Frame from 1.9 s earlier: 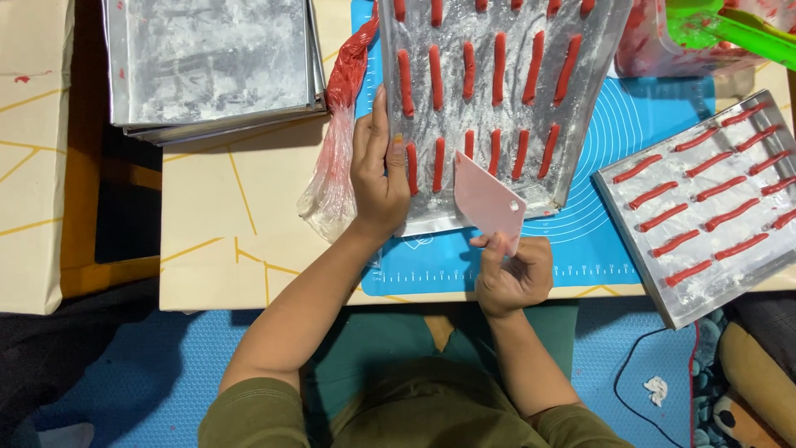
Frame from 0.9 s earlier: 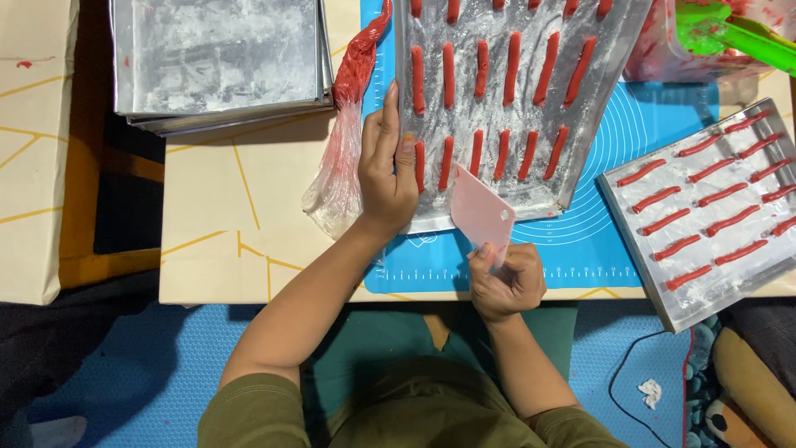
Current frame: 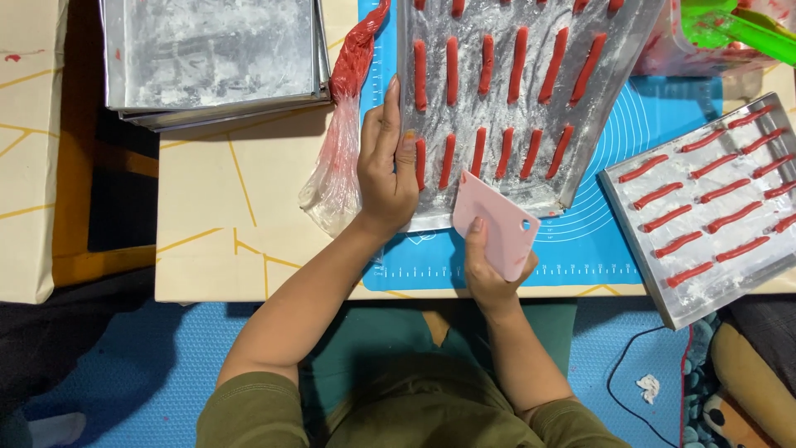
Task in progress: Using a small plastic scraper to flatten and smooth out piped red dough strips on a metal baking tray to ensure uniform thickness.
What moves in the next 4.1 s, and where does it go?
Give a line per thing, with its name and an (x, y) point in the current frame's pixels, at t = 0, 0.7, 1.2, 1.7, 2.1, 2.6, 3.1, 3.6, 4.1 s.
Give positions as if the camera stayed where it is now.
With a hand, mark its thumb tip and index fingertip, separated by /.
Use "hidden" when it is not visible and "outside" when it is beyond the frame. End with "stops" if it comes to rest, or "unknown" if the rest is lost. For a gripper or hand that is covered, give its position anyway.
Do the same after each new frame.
pink plastic scraper: (495, 224) (488, 229) (485, 229) (450, 249) (450, 244) (450, 243) (481, 233) (469, 207) (467, 205)
right hand: (480, 221)/(488, 219) (474, 227)/(476, 229) (472, 226)/(476, 232) (439, 254)/(444, 238) (440, 251)/(442, 234) (439, 250)/(443, 232) (465, 233)/(483, 222) (452, 216)/(466, 206) (451, 212)/(467, 200)

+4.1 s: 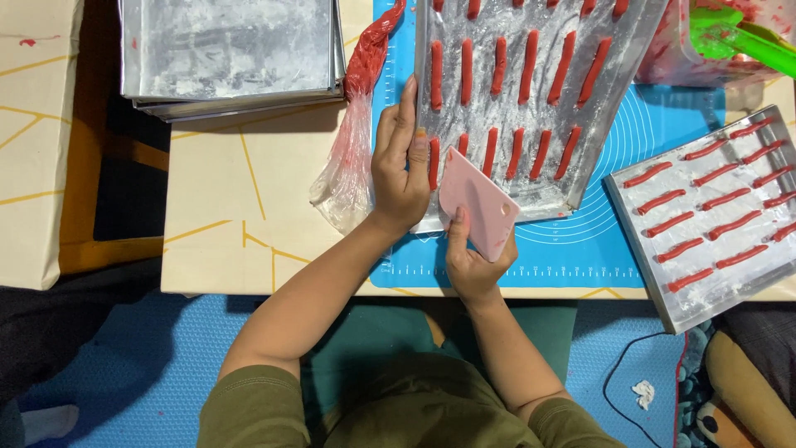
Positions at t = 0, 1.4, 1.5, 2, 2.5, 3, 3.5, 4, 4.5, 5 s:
pink plastic scraper: (478, 204) (457, 248) (466, 250) (463, 240) (466, 235) (462, 236) (484, 249) (600, 235) (580, 229) (581, 221)
left hand: (419, 133)/(412, 84) (417, 127)/(409, 82) (415, 127)/(409, 80) (417, 130)/(411, 83) (419, 131)/(413, 83) (418, 129)/(414, 80) (418, 126)/(414, 76) (414, 118)/(412, 65) stops
right hand: (461, 211)/(478, 200) (452, 246)/(465, 234) (462, 252)/(475, 241) (470, 246)/(473, 235) (468, 240)/(474, 231) (473, 231)/(469, 228) (480, 257)/(490, 241) (617, 256)/(623, 234) (586, 271)/(591, 229) (592, 223)/(600, 224)

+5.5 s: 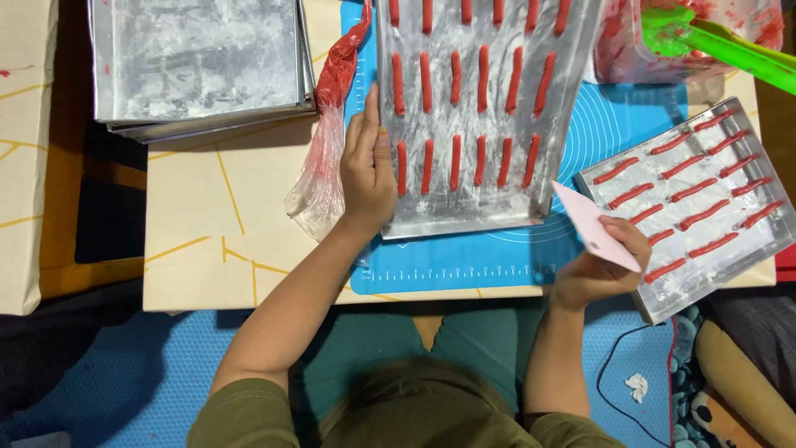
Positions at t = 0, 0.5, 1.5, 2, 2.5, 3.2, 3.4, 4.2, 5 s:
pink plastic scraper: (595, 228) (618, 221) (622, 215) (625, 213) (586, 170) (565, 150) (573, 155) (508, 163) (515, 163)
metal baking tray with red dough strips: (471, 90) (457, 174) stops
left hand: (383, 132)/(372, 88) (376, 192)/(371, 151) (625, 352)/(621, 350) unknown
right hand: (630, 254)/(615, 228) (615, 228)/(631, 227) (614, 232)/(642, 226) (632, 216)/(632, 211) (593, 171)/(604, 170) (575, 162)/(589, 156) (589, 168)/(602, 154) (529, 151)/(532, 158) (531, 149)/(534, 159)

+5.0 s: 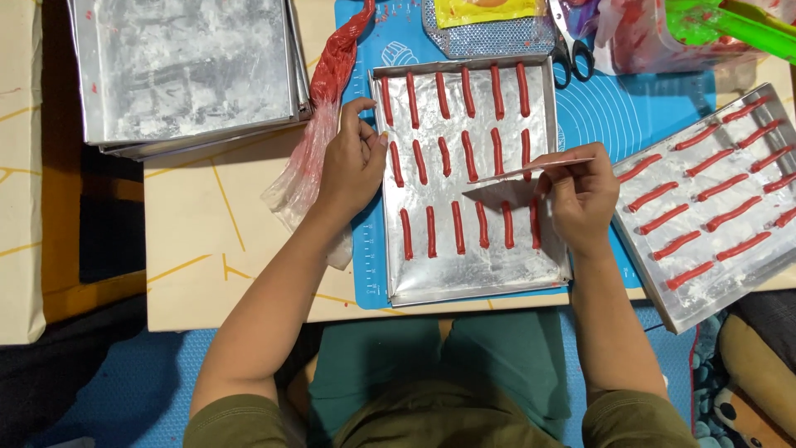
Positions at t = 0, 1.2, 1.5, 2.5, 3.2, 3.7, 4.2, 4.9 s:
pink plastic scraper: (531, 169) (516, 178) (517, 172) (535, 150) (509, 191) (487, 193) (496, 190) (547, 150)
right hand: (551, 155)/(554, 165) (538, 172)/(545, 169) (544, 172)/(549, 166) (538, 160)/(545, 195) (528, 187)/(526, 194) (522, 195)/(507, 185) (528, 189)/(513, 179) (555, 173)/(572, 158)

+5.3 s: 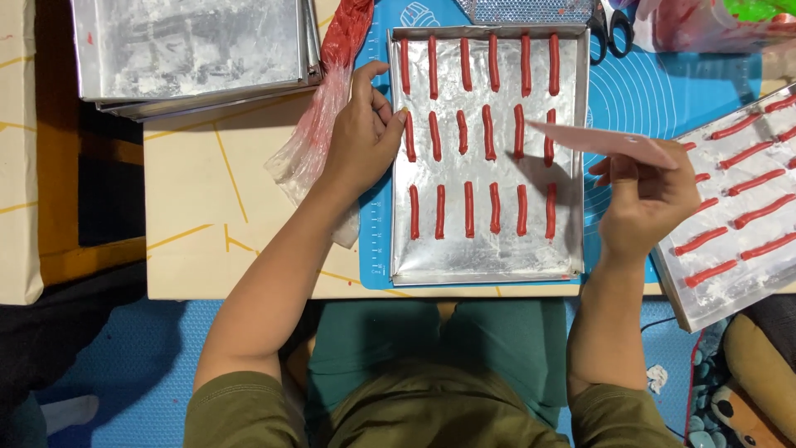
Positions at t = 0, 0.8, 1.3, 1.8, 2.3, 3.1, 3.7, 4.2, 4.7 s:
pink plastic scraper: (602, 142) (587, 160) (587, 161) (582, 165) (585, 160) (578, 162) (581, 161) (587, 156) (580, 136)
right hand: (621, 160)/(632, 140) (603, 160)/(616, 155) (607, 167)/(621, 156) (601, 169)/(613, 160) (607, 159)/(615, 157) (598, 163)/(608, 158) (600, 165)/(611, 156) (607, 160)/(616, 152) (602, 144)/(615, 130)

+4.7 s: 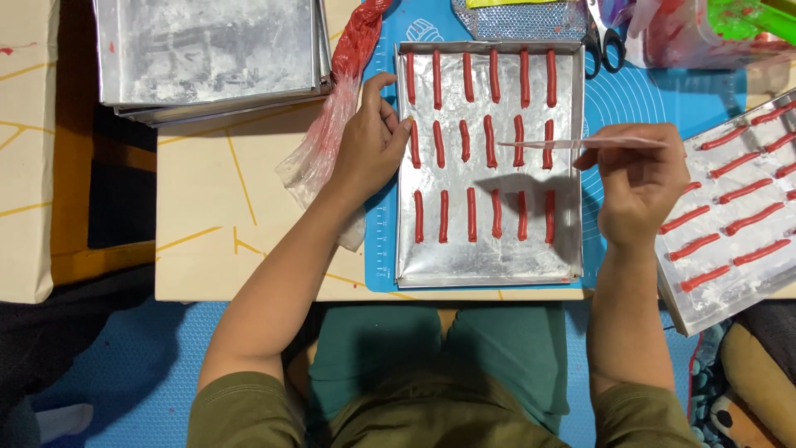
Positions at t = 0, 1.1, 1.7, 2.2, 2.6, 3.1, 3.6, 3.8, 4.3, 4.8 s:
pink plastic scraper: (582, 143) (485, 155) (490, 155) (526, 127) (526, 131) (546, 127) (620, 86) (575, 98) (615, 76) (612, 73)
right hand: (603, 151)/(615, 138) (512, 147)/(510, 153) (518, 146)/(510, 149) (548, 143)/(550, 143) (547, 149)/(559, 145) (574, 144)/(592, 141) (611, 132)/(702, 67) (608, 123)/(651, 75) (617, 118)/(643, 68) (624, 112)/(632, 72)

